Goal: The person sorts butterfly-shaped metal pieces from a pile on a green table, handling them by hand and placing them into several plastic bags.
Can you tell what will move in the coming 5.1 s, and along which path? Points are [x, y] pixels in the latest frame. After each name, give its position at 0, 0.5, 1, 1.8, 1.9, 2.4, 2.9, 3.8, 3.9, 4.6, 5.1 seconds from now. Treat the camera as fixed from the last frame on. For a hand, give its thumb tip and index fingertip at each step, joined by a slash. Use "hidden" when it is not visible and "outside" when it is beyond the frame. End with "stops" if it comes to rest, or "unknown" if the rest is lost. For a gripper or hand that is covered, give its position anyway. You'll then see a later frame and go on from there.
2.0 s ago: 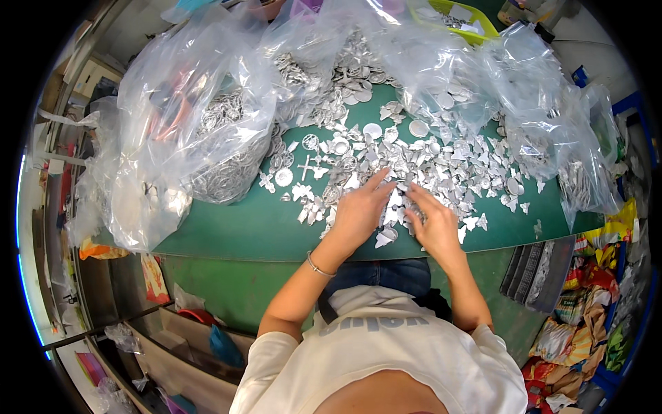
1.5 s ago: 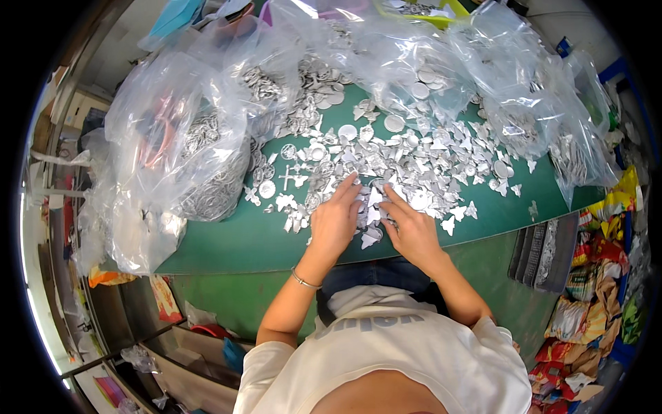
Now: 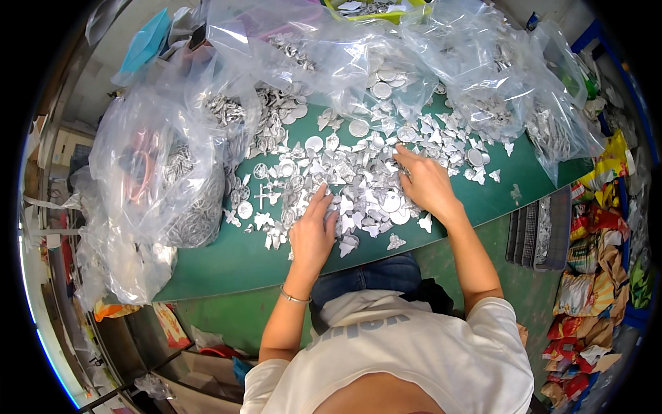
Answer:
round silver metal disc: hidden hidden hidden [171, 233] [135, 246] [141, 254] stops
handful of silver metal charms: hidden hidden hidden [387, 197] [384, 198] [381, 182] hidden hidden hidden hidden hidden
left hand: [334, 214]/[330, 198] [334, 211]/[331, 197] [291, 203]/[315, 189] [170, 241]/[179, 243] [136, 254]/[140, 249] [262, 226]/[258, 214] [255, 215]/[251, 201] [206, 197]/[207, 188] [204, 196]/[207, 188] [199, 193]/[204, 186] [197, 194]/[202, 186]
right hand: [405, 175]/[399, 159] [419, 144]/[424, 139] [414, 129]/[425, 127] [369, 201]/[366, 201] [365, 203]/[363, 204] [366, 184]/[363, 187] [270, 164]/[262, 157] [243, 163]/[229, 164] [243, 164]/[229, 165] [250, 165]/[233, 168] [254, 172]/[243, 174]

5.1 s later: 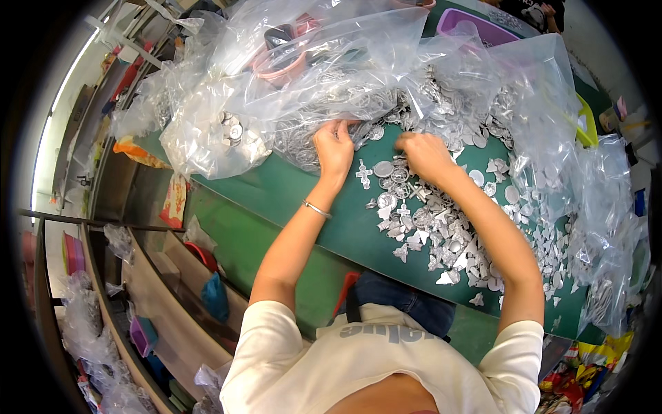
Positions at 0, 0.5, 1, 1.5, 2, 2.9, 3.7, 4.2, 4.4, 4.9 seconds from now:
clear plastic bag with a few metal pieces: [524, 103] [524, 103] [524, 103] [524, 103] [523, 96] [494, 90] [510, 77] [511, 89] stops
handful of silver metal charms: hidden hidden [495, 149] [590, 183] hidden hidden [557, 168] [521, 246] [502, 260] [467, 274]
left hand: [343, 124]/[352, 122] [347, 126]/[355, 123] [349, 130]/[359, 129] [348, 135]/[357, 133] [499, 185]/[528, 178] [484, 63]/[478, 52] [545, 121]/[553, 115] [505, 275]/[518, 226] [499, 275]/[518, 244] [470, 278]/[480, 266]
right hand: [406, 151]/[393, 144] [390, 153]/[391, 152] [474, 149]/[477, 152] [568, 164]/[568, 167] [510, 110]/[507, 95] [519, 135]/[514, 124] [566, 139]/[553, 127] [554, 231]/[537, 215] [527, 253]/[523, 234] [627, 299]/[633, 303]

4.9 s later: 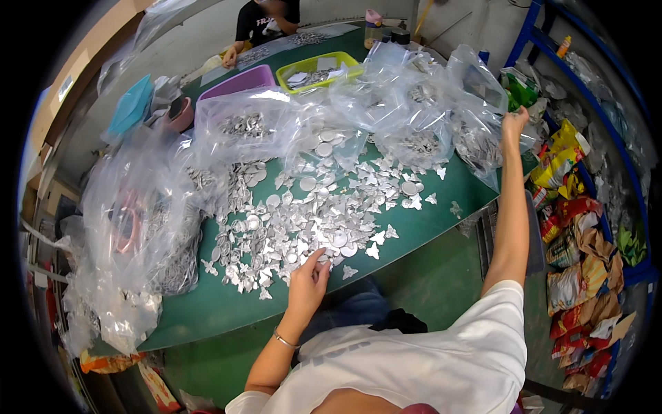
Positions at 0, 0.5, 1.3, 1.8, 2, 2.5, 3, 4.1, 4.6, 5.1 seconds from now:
clear plastic bag with a few metal pieces: [243, 124] [243, 124] [243, 124] [243, 124] [243, 124] [243, 124] [243, 124] [243, 124] [222, 112] [231, 108]
handful of silver metal charms: [319, 267] [304, 286] hidden hidden hidden [309, 358] hidden hidden hidden hidden
left hand: [324, 267]/[322, 252] [314, 278]/[310, 266] [319, 309]/[322, 302] [331, 361]/[332, 354] [328, 357]/[331, 354] [318, 367]/[321, 355] [300, 380]/[303, 372] [229, 143]/[193, 147] [190, 100]/[193, 101] [182, 82]/[187, 79]
right hand: [500, 113]/[511, 107] [453, 134]/[452, 125] [328, 223]/[334, 196] [409, 330]/[403, 319] [422, 334]/[419, 323] [401, 322]/[406, 316] [384, 319]/[394, 314] [273, 121]/[264, 133] [249, 95]/[248, 86] [261, 72]/[258, 63]

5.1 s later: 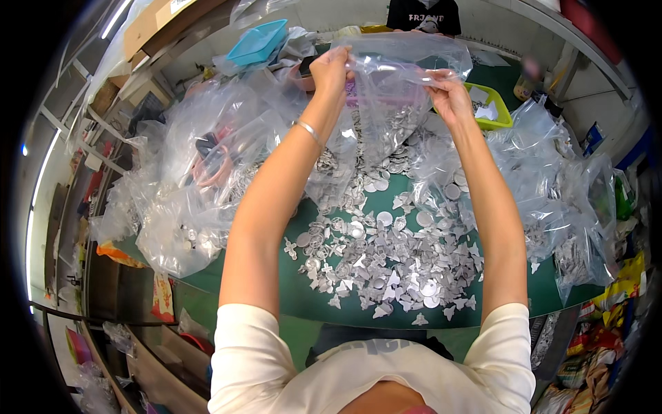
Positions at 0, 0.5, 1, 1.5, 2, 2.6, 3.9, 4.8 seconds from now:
clear plastic bag with a few metal pieces: [389, 101] [384, 71] [392, 95] [393, 105] stops
left hand: [347, 49]/[353, 47] [341, 16]/[349, 20] [352, 78]/[345, 67] [376, 171]/[370, 151] [378, 184]/[369, 162] [382, 183]/[371, 157] [381, 263]/[380, 243] [342, 270]/[352, 257]
right hand: [434, 81]/[434, 70] [418, 69]/[419, 59] [398, 185]/[403, 170] [383, 151]/[394, 133] [378, 157]/[391, 139] [377, 161]/[382, 144] [396, 251]/[387, 233] [416, 248]/[418, 231]

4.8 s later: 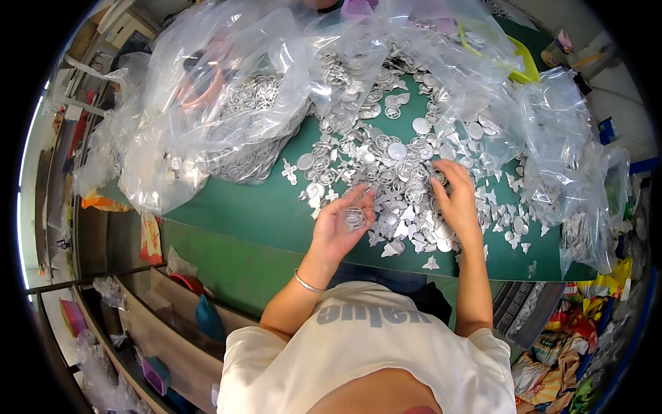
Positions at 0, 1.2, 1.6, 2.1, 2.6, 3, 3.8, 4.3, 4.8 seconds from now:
bunch of round filigree metal pendants: [354, 218] [340, 247] [357, 241] [371, 250] hidden hidden hidden hidden hidden
left hand: [350, 199]/[362, 186] [345, 219]/[354, 214] [359, 219]/[367, 206] [382, 231]/[385, 213] [398, 187]/[416, 168] [378, 213]/[392, 198] [384, 231]/[393, 220] [390, 239]/[398, 227] [392, 216]/[401, 202]
right hand: [434, 183]/[438, 165] [502, 191]/[494, 186] [612, 263]/[613, 257] [592, 198]/[594, 190] [406, 228]/[415, 197] [455, 226]/[456, 222] [507, 129]/[496, 130] [486, 108]/[483, 99] [448, 211]/[452, 195]

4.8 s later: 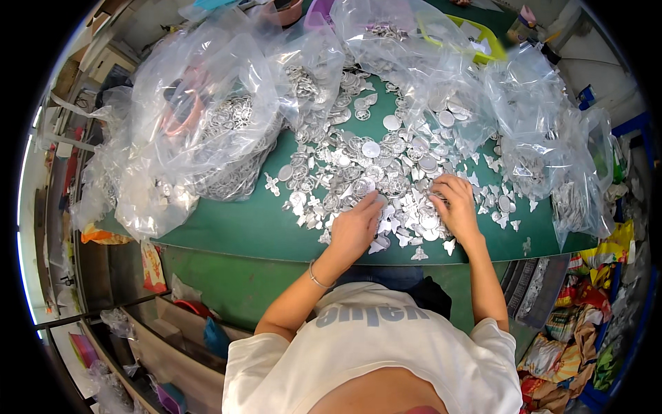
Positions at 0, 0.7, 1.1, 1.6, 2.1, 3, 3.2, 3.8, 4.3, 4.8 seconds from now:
bunch of round filigree metal pendants: hidden [366, 240] [382, 251] [376, 258] [373, 264] [368, 246] [367, 253] [357, 258] stops
left hand: [375, 213]/[381, 198] [361, 208]/[388, 202] [384, 229]/[397, 227] [379, 240]/[395, 241] [372, 247]/[387, 243] [360, 227]/[378, 218] [367, 232]/[380, 220] [361, 230]/[366, 240] [365, 241]/[376, 216] [361, 235]/[370, 216]
right hand: [430, 201]/[432, 185] [434, 204]/[440, 181] [402, 189]/[406, 179] [383, 211]/[384, 202] [386, 210]/[388, 198] [378, 195]/[378, 184] [384, 178]/[385, 166] [380, 184]/[380, 167] [365, 150]/[367, 138] [354, 162]/[356, 147]

